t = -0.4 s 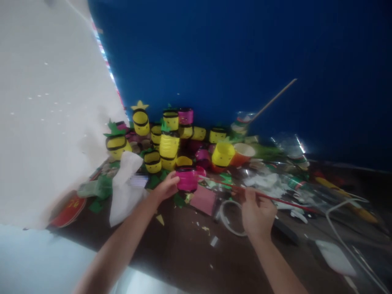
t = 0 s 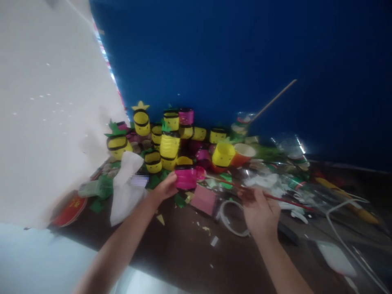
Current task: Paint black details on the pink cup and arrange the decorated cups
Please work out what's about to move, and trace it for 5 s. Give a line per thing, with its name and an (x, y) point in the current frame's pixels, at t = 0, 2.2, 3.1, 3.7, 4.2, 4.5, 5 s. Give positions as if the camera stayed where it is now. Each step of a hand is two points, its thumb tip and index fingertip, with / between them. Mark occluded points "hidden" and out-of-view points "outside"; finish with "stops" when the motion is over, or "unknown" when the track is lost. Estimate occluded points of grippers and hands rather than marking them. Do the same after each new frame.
long red paintbrush: (257, 192) (264, 200) (260, 198) (261, 199) (266, 199) (257, 198) (262, 193)
right hand: (254, 187)/(249, 188) (254, 192)/(248, 193) (247, 190)/(243, 194) (250, 191)/(243, 194) (253, 189)/(246, 192) (245, 190)/(239, 194) (258, 187)/(251, 190)

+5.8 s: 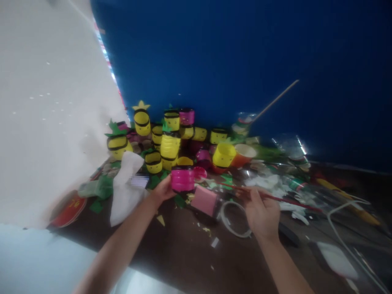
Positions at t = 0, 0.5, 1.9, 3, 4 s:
long red paintbrush: (260, 194) (264, 181) (255, 186) (259, 192) (255, 191)
left hand: (172, 171)/(182, 173) (168, 165)/(186, 166) (172, 165)/(183, 164) (177, 169)/(185, 163) (177, 172)/(185, 174)
right hand: (251, 189)/(248, 189) (234, 175)/(231, 178) (242, 179)/(238, 181) (255, 185)/(251, 187) (249, 185)/(244, 186)

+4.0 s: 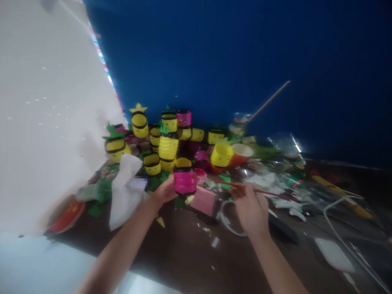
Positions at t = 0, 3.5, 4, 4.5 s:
long red paintbrush: (252, 189) (253, 193) (255, 194) (262, 194)

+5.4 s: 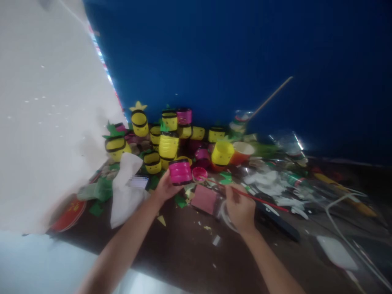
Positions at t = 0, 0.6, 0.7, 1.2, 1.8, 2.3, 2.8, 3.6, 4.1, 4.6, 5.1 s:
long red paintbrush: (248, 196) (261, 194) (257, 193) (260, 192) (265, 195) (260, 195) (266, 194) (265, 202) (256, 198) (267, 199) (272, 200)
left hand: (167, 166)/(178, 164) (174, 168)/(182, 167) (175, 168)/(182, 168) (173, 170)/(180, 166) (175, 168)/(183, 164) (175, 169)/(183, 164) (176, 171)/(181, 166) (178, 170)/(183, 168) (180, 172)/(184, 169) stops
right hand: (228, 186)/(225, 187) (256, 187)/(248, 187) (251, 187)/(245, 187) (251, 185)/(245, 187) (254, 187)/(248, 187) (247, 189)/(241, 189) (255, 187)/(248, 187) (248, 195)/(243, 194) (247, 193)/(241, 191) (255, 192)/(249, 190) (258, 190)/(253, 190)

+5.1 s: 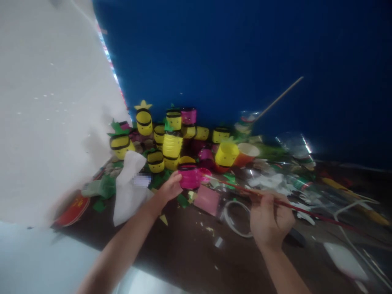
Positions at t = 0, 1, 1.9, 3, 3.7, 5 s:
long red paintbrush: (279, 203) (282, 210) (277, 222) (279, 222) (275, 216) (263, 198)
left hand: (184, 174)/(190, 169) (186, 174)/(188, 165) (187, 177)/(190, 166) (186, 175)/(187, 167) (187, 173)/(187, 164) (176, 165)/(183, 161)
right hand: (264, 193)/(258, 193) (261, 197)/(254, 196) (248, 204)/(244, 201) (248, 205)/(241, 202) (246, 200)/(239, 202) (247, 188)/(241, 188)

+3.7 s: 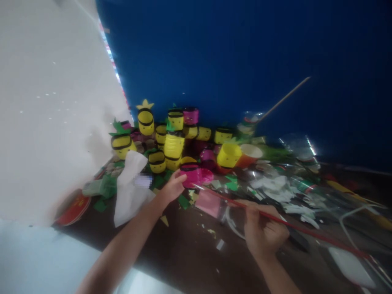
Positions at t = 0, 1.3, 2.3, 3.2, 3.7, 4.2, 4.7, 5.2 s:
pink cup with black rims: (190, 176) (186, 172) (184, 172) (180, 178) stops
long red paintbrush: (279, 220) (267, 201) (269, 197) (251, 192) (253, 193) (253, 193) (253, 195) (257, 196)
left hand: (188, 174)/(188, 165) (177, 166)/(184, 162) (173, 165)/(185, 165) (172, 170)/(188, 170) stops
right hand: (249, 203)/(241, 205) (250, 190)/(244, 190) (260, 186)/(254, 190) (248, 186)/(245, 188) (250, 189)/(245, 190) (252, 189)/(248, 190) stops

